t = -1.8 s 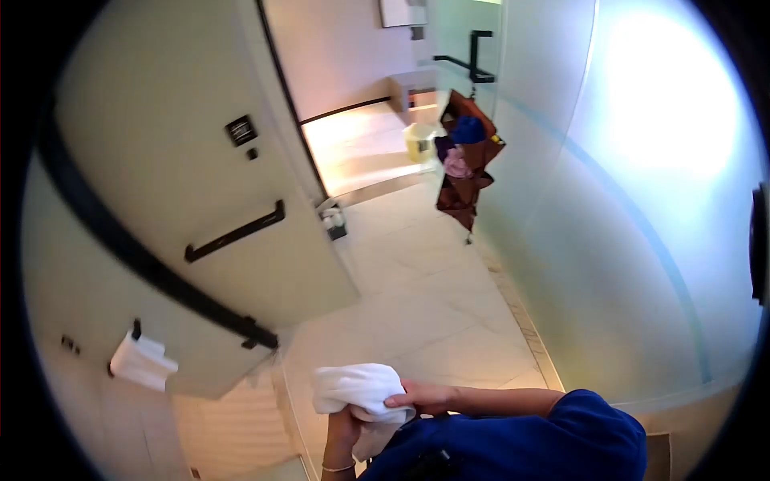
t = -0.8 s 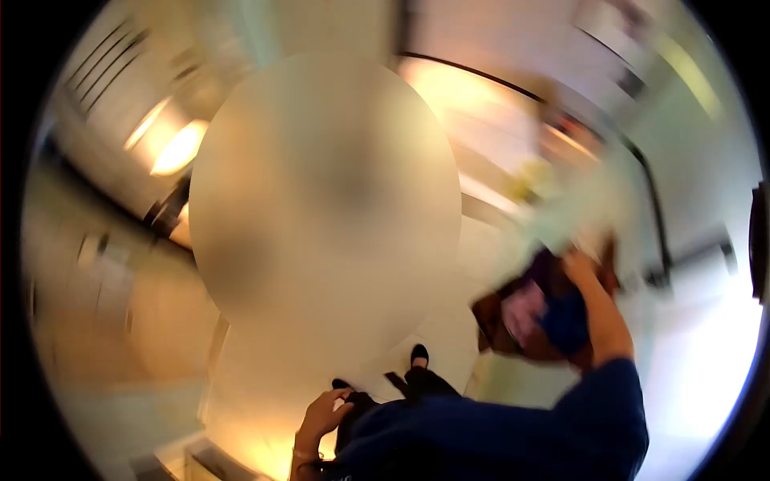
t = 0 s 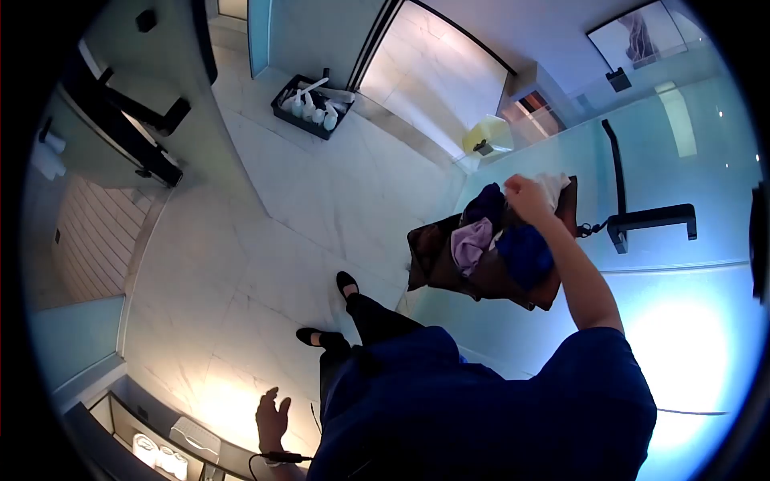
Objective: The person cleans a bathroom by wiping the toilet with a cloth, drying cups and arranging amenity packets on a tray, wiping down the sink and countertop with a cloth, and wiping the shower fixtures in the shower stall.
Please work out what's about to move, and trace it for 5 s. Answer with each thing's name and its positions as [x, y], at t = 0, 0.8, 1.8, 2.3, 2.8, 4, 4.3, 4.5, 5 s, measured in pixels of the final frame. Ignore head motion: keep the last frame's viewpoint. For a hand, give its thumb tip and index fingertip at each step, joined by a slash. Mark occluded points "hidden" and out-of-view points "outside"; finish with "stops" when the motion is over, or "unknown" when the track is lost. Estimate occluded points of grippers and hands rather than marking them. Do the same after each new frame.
light purple cloth: [470, 244] [469, 248] outside [108, 456] hidden outside hidden outside outside
left hand: [287, 399]/[273, 387] [306, 362]/[292, 348] outside outside outside outside outside stops
right hand: [507, 190]/[506, 185] [479, 246]/[476, 239] [173, 478]/[152, 470] unknown

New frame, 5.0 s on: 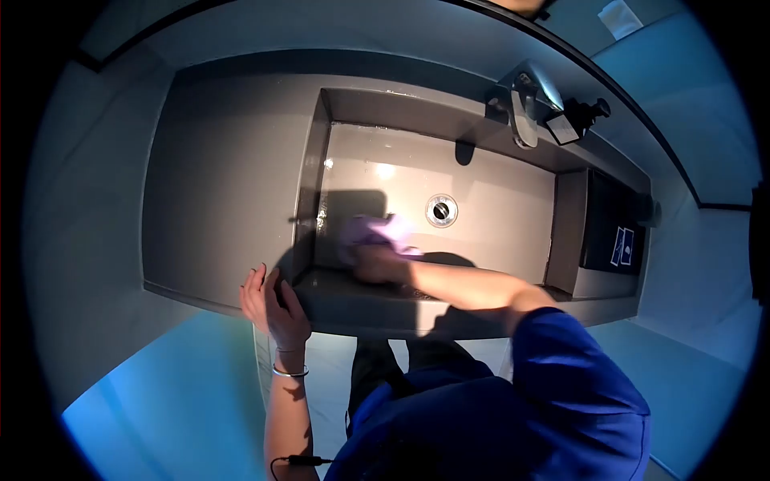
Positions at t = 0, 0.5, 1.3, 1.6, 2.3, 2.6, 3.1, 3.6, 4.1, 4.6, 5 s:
light purple cloth: [375, 238] [508, 243] [396, 143] [445, 78] [238, 100] [236, 100] [186, 229] [166, 128] [372, 67] [231, 133] [428, 316]
left hand: [284, 285]/[274, 272] [283, 285]/[276, 271] [283, 286]/[275, 273] [285, 288]/[275, 278] [279, 290]/[272, 281] [279, 293]/[273, 283] [278, 291]/[273, 279] [279, 295]/[274, 283] [279, 301]/[274, 285] [218, 374]/[212, 365] [209, 398]/[203, 391]
right hand: [358, 266]/[361, 262] [518, 241]/[514, 241] [421, 119]/[409, 114] [458, 84]/[473, 64] [233, 92]/[239, 62] [236, 139]/[237, 114] [206, 217]/[203, 209] [169, 156]/[168, 147] [389, 89]/[385, 81] [258, 170]/[242, 164] [438, 345]/[424, 339]

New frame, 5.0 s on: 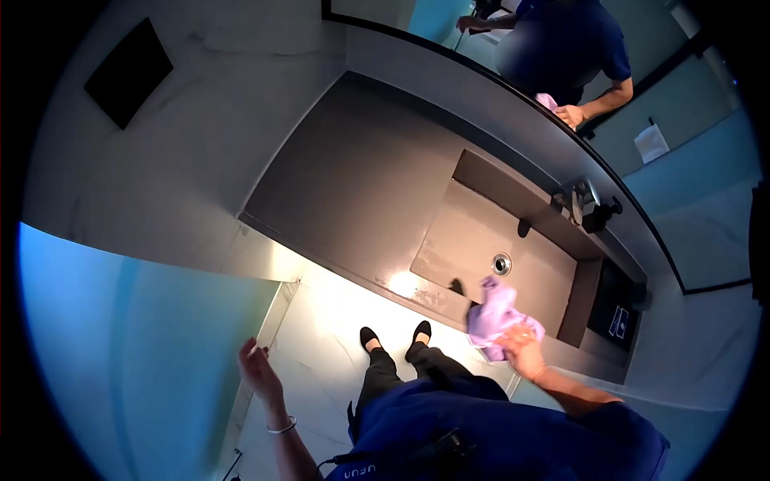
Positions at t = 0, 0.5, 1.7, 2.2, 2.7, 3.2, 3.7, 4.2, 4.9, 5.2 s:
light purple cloth: [498, 320] [486, 307] [586, 221] [590, 314] [590, 321] [608, 204] [531, 157] [529, 162] [599, 253] [579, 222]
black square soap dispenser: [600, 215] [600, 215] [591, 265] [612, 285] [613, 230] stops
left hand: [259, 349]/[254, 340] [422, 286]/[409, 266] [594, 282]/[597, 246] [613, 304]/[620, 275] [617, 241]/[613, 218] [572, 256]/[573, 245] [547, 193]/[544, 185] [534, 181]/[528, 181] [556, 271]/[550, 260] [526, 281]/[521, 273]
right hand: [499, 345]/[491, 338] [492, 338]/[488, 320] [580, 214]/[584, 206] [599, 287]/[593, 281] [596, 312]/[585, 306] [612, 210]/[610, 202] [568, 275]/[567, 262] [557, 312]/[552, 301] [598, 253]/[603, 237] [566, 222]/[570, 210]

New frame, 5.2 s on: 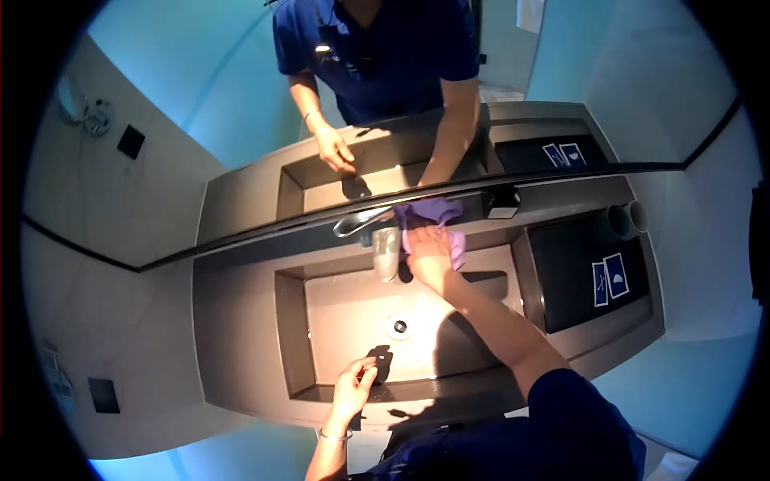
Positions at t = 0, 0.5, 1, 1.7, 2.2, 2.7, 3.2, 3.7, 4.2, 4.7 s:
light purple cloth: [436, 234] [360, 259] [471, 258] [324, 296] [325, 358] [319, 375] [478, 355] [451, 139] [324, 326] [490, 363]
left hand: [375, 369]/[373, 359] [334, 387]/[332, 379] [286, 388]/[274, 378] [284, 389]/[272, 381] [283, 387]/[272, 379] [284, 386]/[274, 379] [285, 387]/[272, 380] [285, 390]/[273, 383] [289, 382]/[279, 374] [397, 329]/[398, 322]
right hand: [414, 253]/[412, 232] [370, 274]/[364, 261] [464, 239]/[461, 235] [321, 294]/[319, 280] [315, 344]/[314, 340] [335, 382]/[324, 368] [488, 348]/[476, 330] [423, 160]/[464, 146] [340, 329]/[318, 312] [492, 363]/[496, 342]

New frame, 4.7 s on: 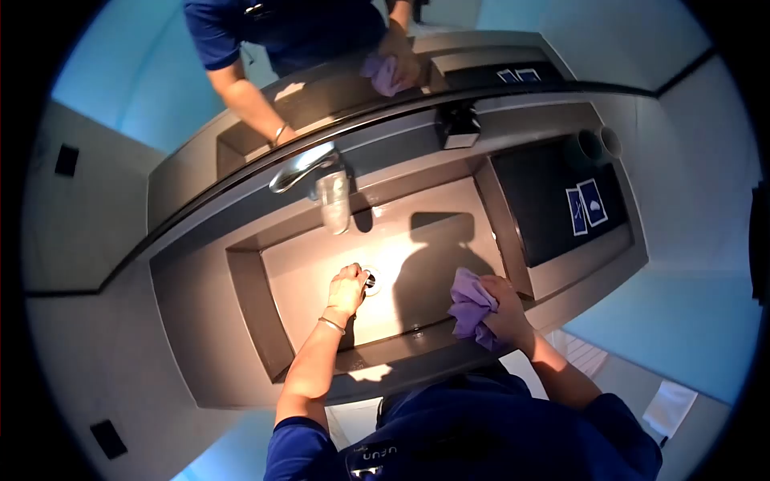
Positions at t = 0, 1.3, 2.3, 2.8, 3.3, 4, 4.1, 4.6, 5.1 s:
light purple cloth: [474, 308] [411, 284] [378, 288] [385, 310] [412, 295] [384, 306] [385, 306] [468, 320] [481, 235]
chrome drain stopper: [367, 280] [324, 319] [253, 385] [249, 384] [323, 314] [332, 321] [328, 311] [347, 286] [367, 275]
left hand: [366, 284]/[366, 277] [331, 315]/[331, 319] [265, 376]/[264, 375] [265, 375]/[262, 374] [345, 312]/[341, 305] [352, 325]/[351, 319] [348, 314]/[348, 309] [362, 288]/[363, 285] [368, 283]/[367, 280]
right hand: [476, 308]/[477, 284] [378, 301]/[375, 293] [378, 281]/[380, 262] [368, 305]/[366, 291] [399, 282]/[396, 261] [369, 298]/[367, 280] [371, 300]/[373, 284] [458, 298]/[464, 283] [469, 244]/[470, 238]

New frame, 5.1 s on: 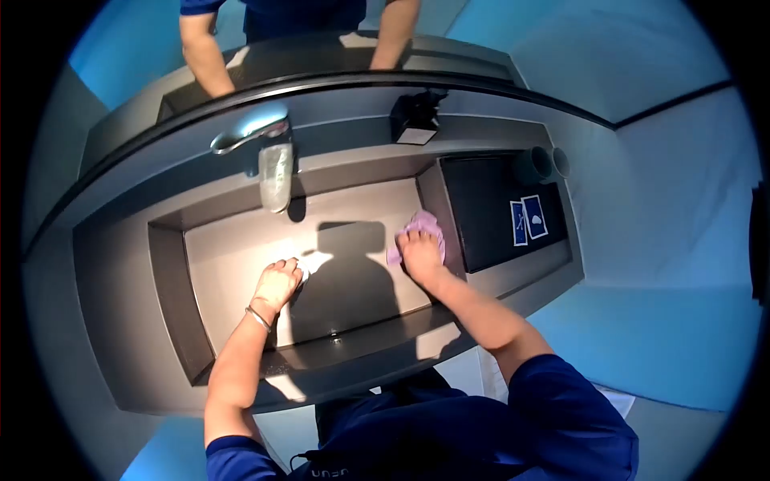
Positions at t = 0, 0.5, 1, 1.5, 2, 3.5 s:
light purple cloth: [419, 238] [528, 341] [530, 433] [546, 475] [595, 446] hidden
chrome drain stopper: [296, 268] [316, 289] [376, 365] hidden hidden hidden
left hand: [295, 279]/[294, 276] [320, 289]/[322, 282] [482, 441]/[485, 437] [537, 474]/[545, 467] [591, 439]/[594, 433] [730, 237]/[733, 236]
right hand: [406, 246]/[407, 240] [540, 325]/[534, 313] [524, 452]/[531, 447] outside/[551, 475] [601, 447]/[602, 443] unknown

